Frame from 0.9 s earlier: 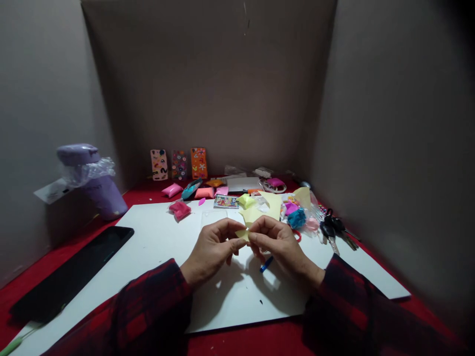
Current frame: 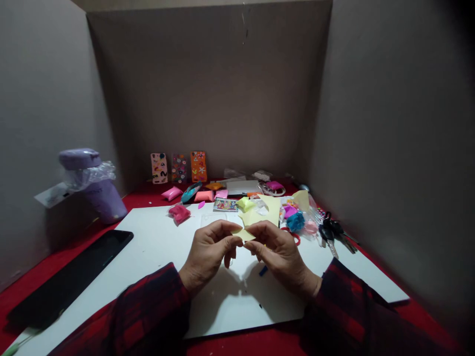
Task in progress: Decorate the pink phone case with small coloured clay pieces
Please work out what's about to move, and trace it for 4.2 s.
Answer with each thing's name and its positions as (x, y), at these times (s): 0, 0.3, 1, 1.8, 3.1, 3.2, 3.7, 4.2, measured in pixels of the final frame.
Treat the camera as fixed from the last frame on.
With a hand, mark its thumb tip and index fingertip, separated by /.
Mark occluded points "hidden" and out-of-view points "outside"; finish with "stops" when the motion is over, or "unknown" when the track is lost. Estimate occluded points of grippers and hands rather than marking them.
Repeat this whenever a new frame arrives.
right hand: (246, 243)/(247, 236) (248, 243)/(248, 237) (249, 244)/(250, 239) (251, 244)/(250, 239) (250, 246)/(248, 239) (250, 246)/(247, 240) (252, 243)/(249, 245) (254, 243)/(252, 243)

